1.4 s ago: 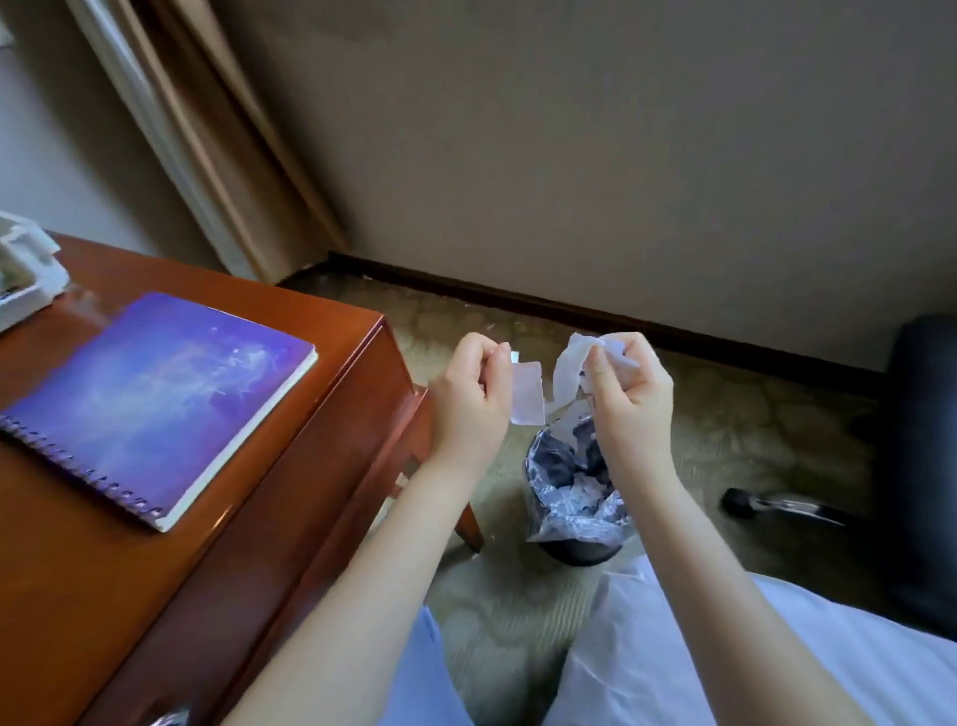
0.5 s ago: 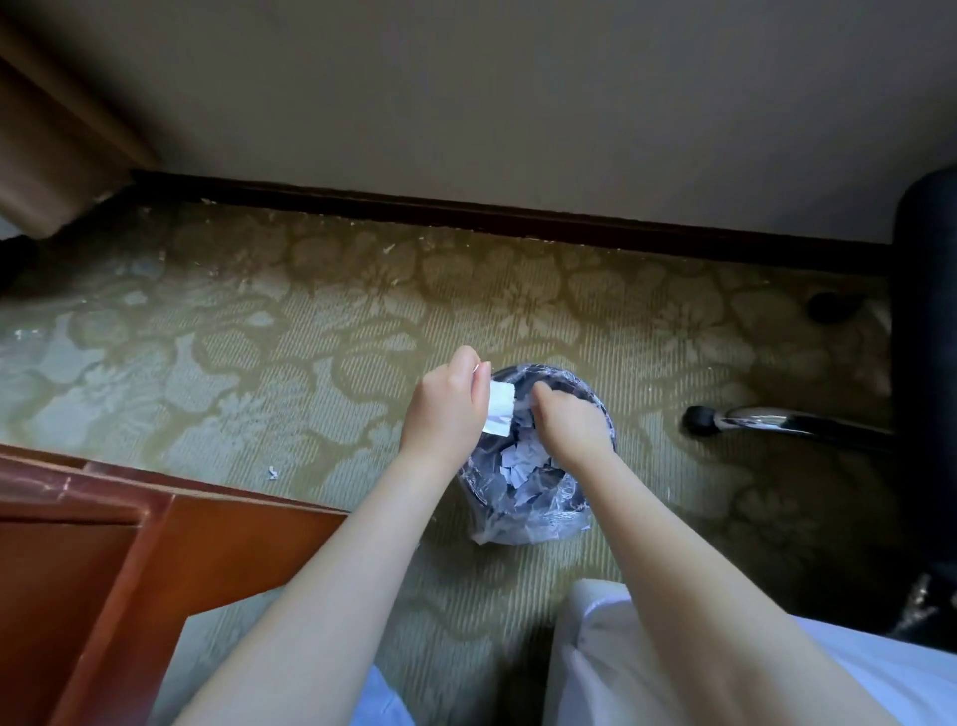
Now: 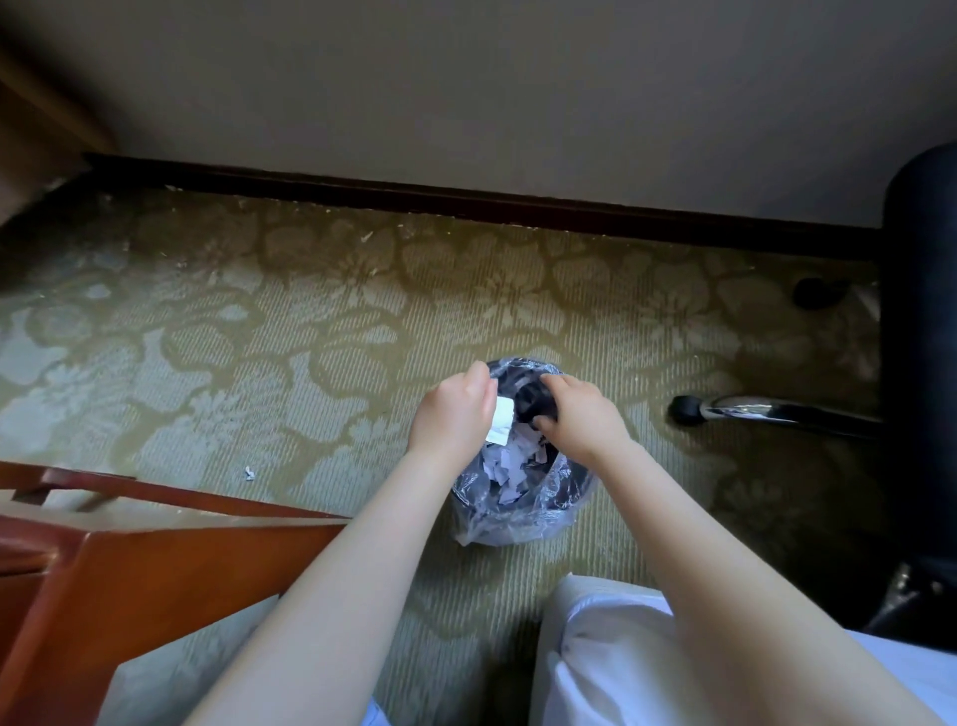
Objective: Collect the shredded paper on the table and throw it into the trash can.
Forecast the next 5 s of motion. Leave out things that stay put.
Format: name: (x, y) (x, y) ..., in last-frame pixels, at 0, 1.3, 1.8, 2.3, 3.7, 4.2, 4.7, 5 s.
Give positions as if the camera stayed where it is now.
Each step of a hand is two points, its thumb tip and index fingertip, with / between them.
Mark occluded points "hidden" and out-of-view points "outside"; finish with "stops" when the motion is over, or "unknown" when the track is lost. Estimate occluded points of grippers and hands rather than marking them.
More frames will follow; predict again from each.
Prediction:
left hand: (487, 374)/(475, 387) (416, 414)/(389, 376) unknown
right hand: (537, 414)/(541, 376) (512, 396)/(507, 329) unknown

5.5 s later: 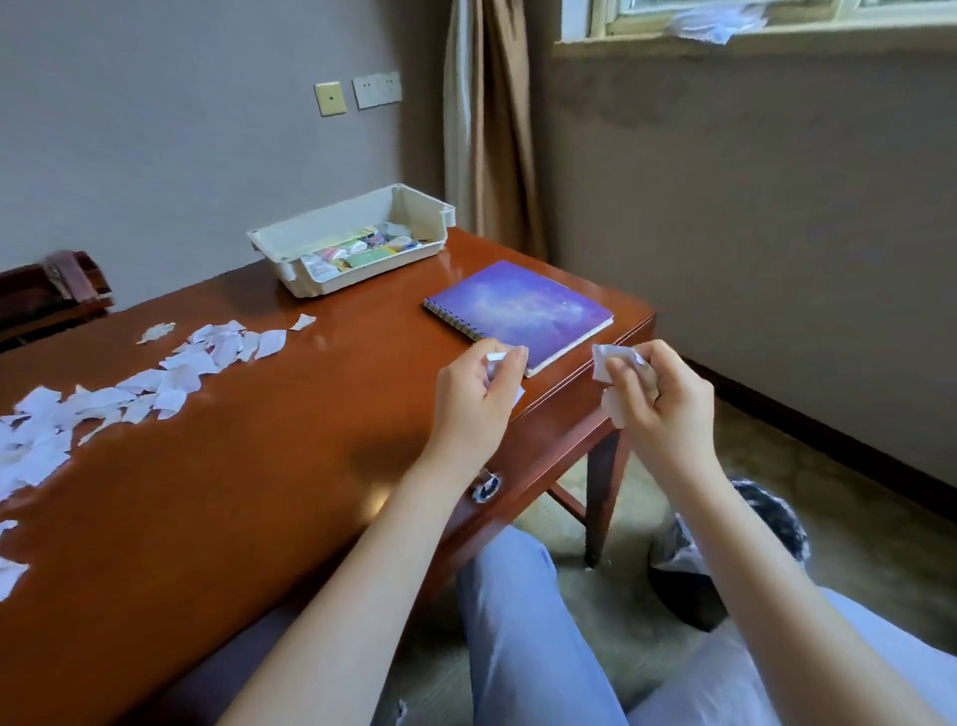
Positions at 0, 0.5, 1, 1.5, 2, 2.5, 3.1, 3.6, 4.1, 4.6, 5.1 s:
bunch of white paper scraps: (502, 371) (695, 395) (732, 411) (732, 436) (738, 443) (745, 499) hidden hidden hidden hidden hidden
bunch of white paper scraps: (621, 371) (786, 413) (780, 453) (741, 503) hidden hidden hidden hidden hidden hidden hidden
bunch of white paper scraps: hidden hidden hidden hidden hidden hidden hidden hidden hidden (100, 389) (126, 373)
bunch of white paper scraps: hidden hidden hidden hidden hidden hidden hidden hidden hidden (181, 339) (202, 336)
left hand: (517, 348)/(510, 384) (716, 380)/(702, 408) (740, 410)/(725, 425) (736, 436)/(720, 445) (742, 441)/(726, 448) (752, 498)/(730, 489) (751, 459)/(741, 438) (732, 381)/(721, 349) (542, 378)/(524, 355) (243, 408)/(217, 376) (182, 373)/(104, 350)
right hand: (617, 359)/(620, 378) (788, 406)/(784, 424) (783, 445)/(786, 462) (746, 498)/(753, 511) (756, 493)/(768, 493) (792, 500)/(804, 494) (797, 463)/(808, 454) (764, 398)/(777, 377) (616, 351)/(613, 326) (326, 373)/(325, 344) (211, 352)/(223, 306)

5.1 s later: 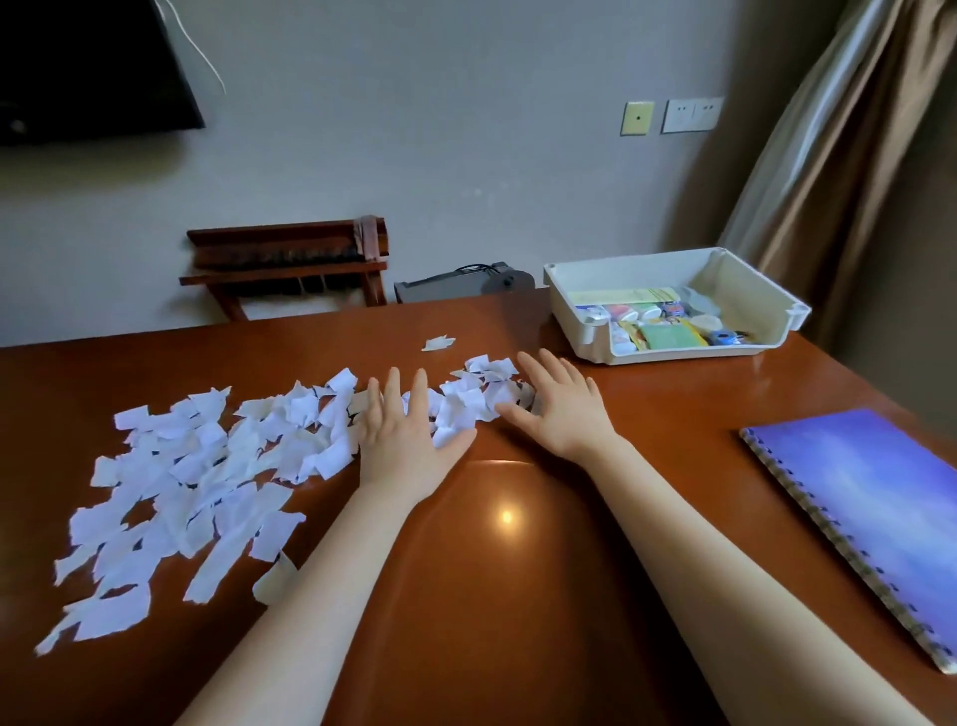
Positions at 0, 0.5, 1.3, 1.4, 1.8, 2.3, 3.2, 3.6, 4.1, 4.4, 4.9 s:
bunch of white paper scraps: (434, 410) (443, 416) (442, 380) (457, 394) (629, 509) outside outside outside outside outside outside
bunch of white paper scraps: (501, 389) (477, 399) (543, 376) (565, 387) (774, 521) outside outside outside outside hidden hidden
left hand: (472, 421)/(416, 368) (450, 409)/(438, 402) (426, 361)/(442, 362) (436, 370)/(449, 363) (583, 443)/(611, 449) outside outside outside outside outside outside
right hand: (499, 403)/(520, 353) (482, 390)/(482, 380) (550, 362)/(559, 387) (573, 370)/(587, 399) (758, 484)/(760, 519) outside outside outside outside outside outside

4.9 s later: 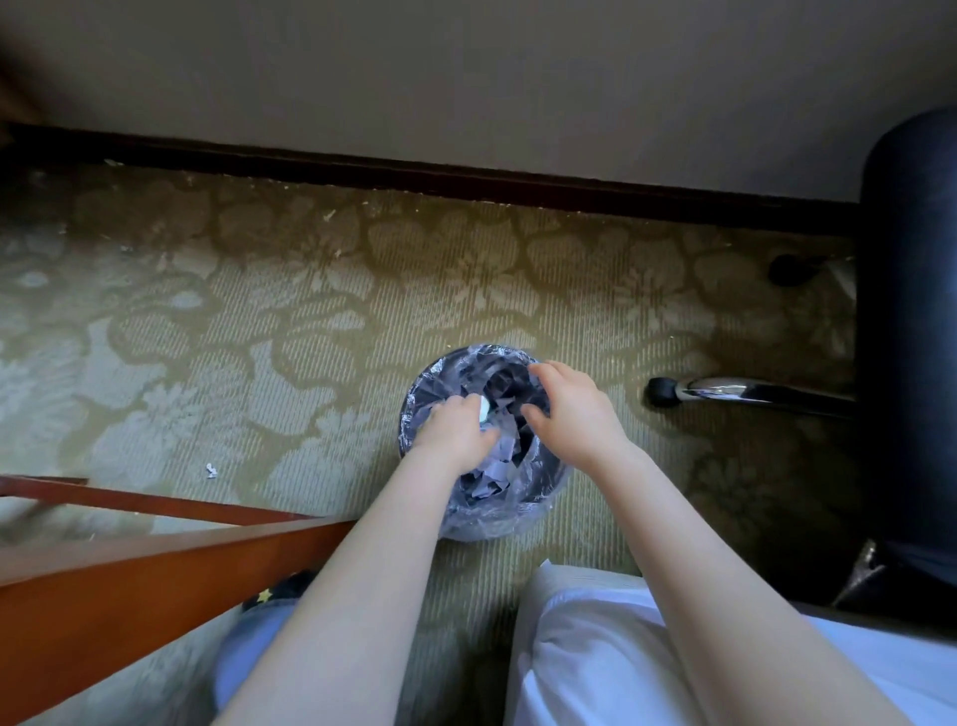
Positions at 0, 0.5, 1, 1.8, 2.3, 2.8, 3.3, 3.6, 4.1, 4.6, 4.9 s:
left hand: (494, 425)/(474, 406) (460, 407)/(446, 371) (311, 521)/(278, 421) unknown
right hand: (527, 399)/(531, 364) (524, 396)/(526, 358) (441, 465)/(438, 365) unknown

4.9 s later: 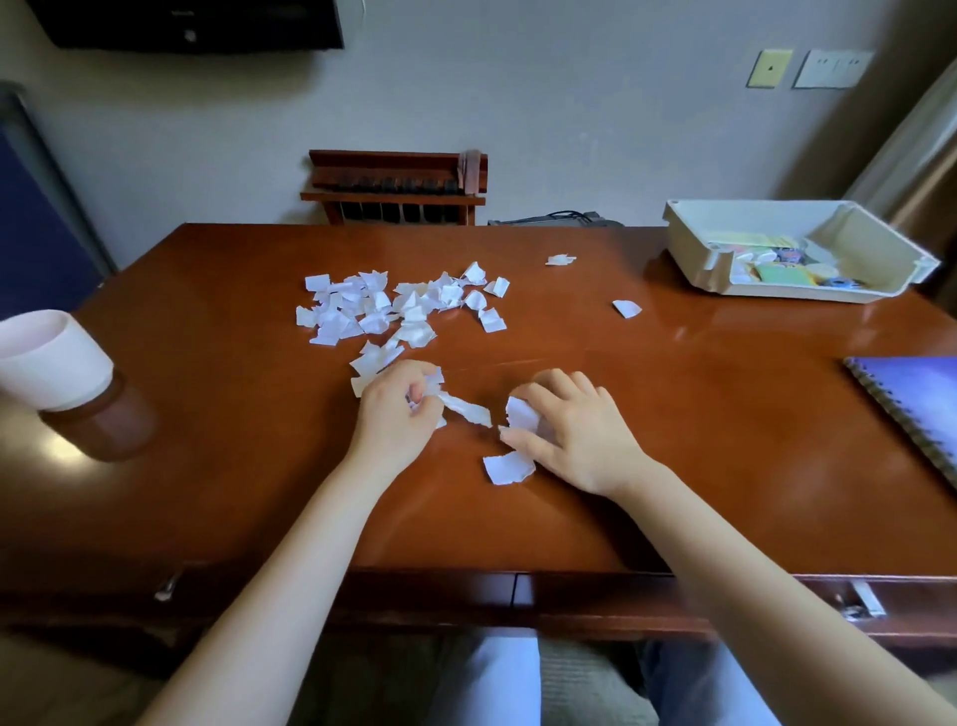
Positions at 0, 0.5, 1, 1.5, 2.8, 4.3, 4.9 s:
bunch of white paper scraps: (441, 398) (447, 399) (599, 362) outside outside hidden hidden
bunch of white paper scraps: (520, 427) (530, 407) (731, 371) outside outside hidden hidden
left hand: (423, 392)/(417, 408) (423, 365)/(438, 390) (597, 313)/(596, 340) outside outside outside outside
right hand: (507, 424)/(510, 400) (537, 394)/(554, 409) (712, 346)/(720, 378) outside outside outside outside

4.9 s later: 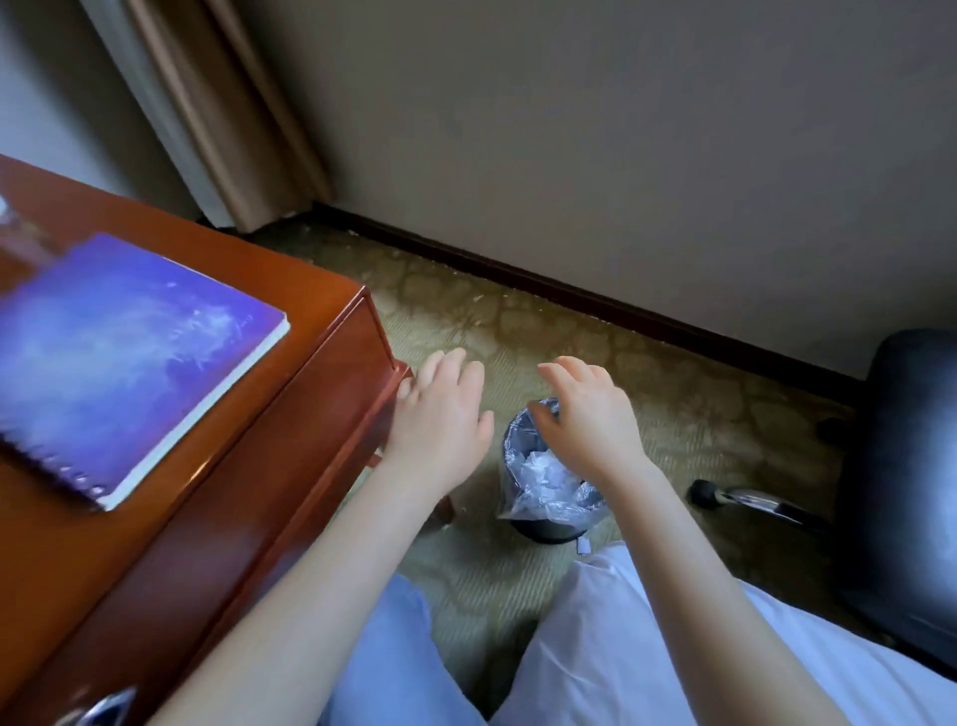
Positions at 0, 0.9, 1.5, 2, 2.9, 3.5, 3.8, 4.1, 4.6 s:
bunch of white paper scraps: outside outside outside outside outside outside outside outside (456, 325)
left hand: (489, 402)/(476, 362) outside unknown
right hand: (531, 397)/(538, 363) outside outside outside unknown

